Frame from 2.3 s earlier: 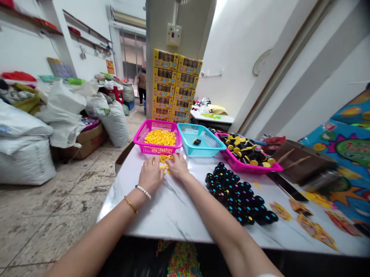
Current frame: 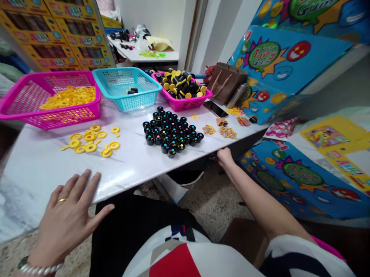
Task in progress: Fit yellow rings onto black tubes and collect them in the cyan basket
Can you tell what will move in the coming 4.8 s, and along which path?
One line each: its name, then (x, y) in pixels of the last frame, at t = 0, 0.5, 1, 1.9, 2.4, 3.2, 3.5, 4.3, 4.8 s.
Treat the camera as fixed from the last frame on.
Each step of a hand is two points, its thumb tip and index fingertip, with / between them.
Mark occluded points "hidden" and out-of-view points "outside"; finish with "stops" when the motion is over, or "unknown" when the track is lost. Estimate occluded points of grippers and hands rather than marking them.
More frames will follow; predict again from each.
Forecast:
yellow ring with tab: (107, 152) (107, 152) (107, 152) (98, 162) (137, 171) (147, 182) (124, 169) (124, 167) (127, 167)
short black tube: hidden hidden hidden hidden hidden (129, 159) (119, 170) (117, 171) (120, 171)
left hand: (110, 204)/(100, 173) (109, 201)/(98, 174) (101, 161)/(94, 151) (103, 160)/(99, 154) (131, 166)/(130, 165) (130, 163)/(128, 157) (124, 174)/(122, 164) (122, 168)/(124, 174) (131, 172)/(126, 170)

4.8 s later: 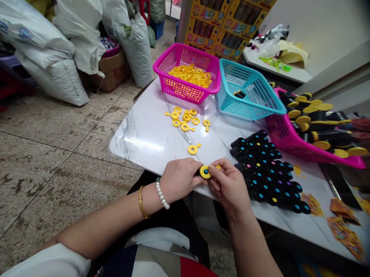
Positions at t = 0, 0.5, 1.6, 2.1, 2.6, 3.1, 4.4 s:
yellow ring with tab: (205, 172) (206, 173) (204, 174) (205, 169) (239, 128) hidden hidden
yellow ring with tab: (193, 149) (193, 149) (193, 149) (193, 149) (193, 149) (215, 149) (207, 151)
short black tube: (200, 172) (200, 173) (199, 175) (200, 170) (233, 134) hidden hidden
left hand: (207, 181)/(201, 173) (206, 181)/(200, 175) (207, 180)/(206, 170) (202, 179)/(200, 172) (197, 167)/(197, 158) (220, 156)/(218, 149) (195, 143)/(196, 131)
right hand: (209, 167)/(214, 169) (209, 165)/(213, 167) (206, 167)/(206, 164) (203, 168)/(206, 169) (230, 136)/(234, 130) (233, 180)/(228, 177) (206, 157)/(205, 146)

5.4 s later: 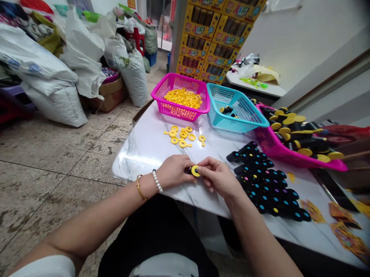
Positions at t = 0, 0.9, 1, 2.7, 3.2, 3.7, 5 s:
cyan plastic basket: (234, 110) (234, 110) (234, 110) (253, 96) outside (149, 257) (184, 238)
short black tube: (189, 170) (193, 177) (193, 175) hidden hidden hidden hidden
left hand: (199, 181)/(196, 174) (200, 169)/(199, 179) (204, 168)/(199, 178) (168, 169)/(167, 156) unknown
right hand: (196, 167)/(199, 169) (197, 167)/(200, 169) (202, 168)/(201, 167) (259, 122)/(264, 122) outside outside/(202, 270) (223, 231)/(219, 224)

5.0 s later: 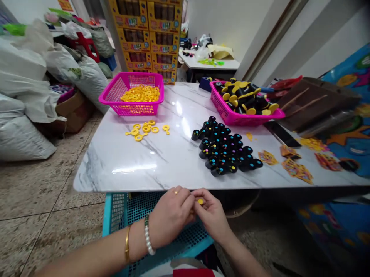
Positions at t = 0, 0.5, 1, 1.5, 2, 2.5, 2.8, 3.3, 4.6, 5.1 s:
yellow ring with tab: (200, 202) (225, 203) (253, 197) (224, 198) (217, 196) (200, 181) (194, 176) (193, 175) (193, 180) (196, 196)
short black tube: (215, 172) (215, 172) (215, 172) (215, 172) (211, 170) (191, 179) (190, 180) (190, 179) (191, 183) (190, 197)
left hand: (194, 214)/(195, 202) (188, 216)/(195, 205) (228, 204)/(225, 202) (224, 179)/(216, 167) (219, 178)/(210, 165) (195, 182)/(193, 171) (196, 180)/(193, 173) (197, 181)/(191, 176) (194, 184)/(194, 176) (196, 209)/(195, 191)
right hand: (191, 201)/(189, 197) (229, 198)/(224, 199) (253, 194)/(254, 194) (227, 192)/(222, 176) (218, 190)/(215, 175) (202, 177)/(203, 180) (192, 168)/(197, 172) (193, 167)/(199, 171) (190, 171)/(194, 173) (195, 198)/(193, 193)

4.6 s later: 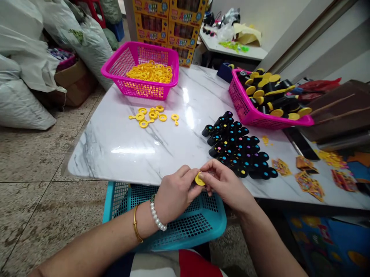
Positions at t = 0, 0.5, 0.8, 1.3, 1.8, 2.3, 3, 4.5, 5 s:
yellow ring with tab: (200, 179) (201, 197) (190, 201) hidden hidden hidden hidden hidden hidden
yellow ring with tab: (143, 124) (143, 124) (144, 122) (209, 188) (211, 193) (200, 176) (200, 174) (202, 178) (201, 181)
short black tube: (196, 181) (194, 197) (184, 200) hidden hidden hidden hidden hidden hidden
short black tube: (221, 160) (221, 160) (221, 160) (221, 160) (220, 157) (196, 172) (194, 173) (196, 177) (194, 182)
left hand: (201, 184)/(201, 175) (199, 211)/(201, 191) (149, 130)/(146, 118) (210, 184)/(211, 190) (227, 164)/(216, 156) (199, 179)/(197, 171) (198, 178)/(194, 174) (199, 182)/(198, 177) (198, 196)/(196, 183)
right hand: (199, 171)/(202, 172) (200, 199)/(199, 194) (195, 209)/(192, 207) (215, 191)/(213, 184) (220, 192)/(219, 192) (209, 168)/(212, 173) (205, 162)/(209, 169) (200, 172)/(198, 170) unknown

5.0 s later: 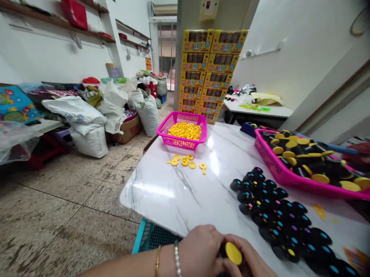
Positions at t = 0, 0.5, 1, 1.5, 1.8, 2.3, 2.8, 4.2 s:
yellow ring with tab: (234, 253) outside outside outside outside (227, 237) (227, 236) (222, 232)
yellow ring with tab: (175, 162) (173, 162) (210, 239) outside (215, 237) (195, 199) stops
short black tube: (225, 251) (235, 273) outside outside (241, 272) (218, 234) (220, 233) (214, 232)
left hand: (231, 274)/(227, 252) (172, 164)/(169, 161) (203, 234)/(202, 232) outside (208, 238)/(221, 226) (217, 238)/(219, 217) (224, 244)/(221, 236) (219, 244)/(215, 235)

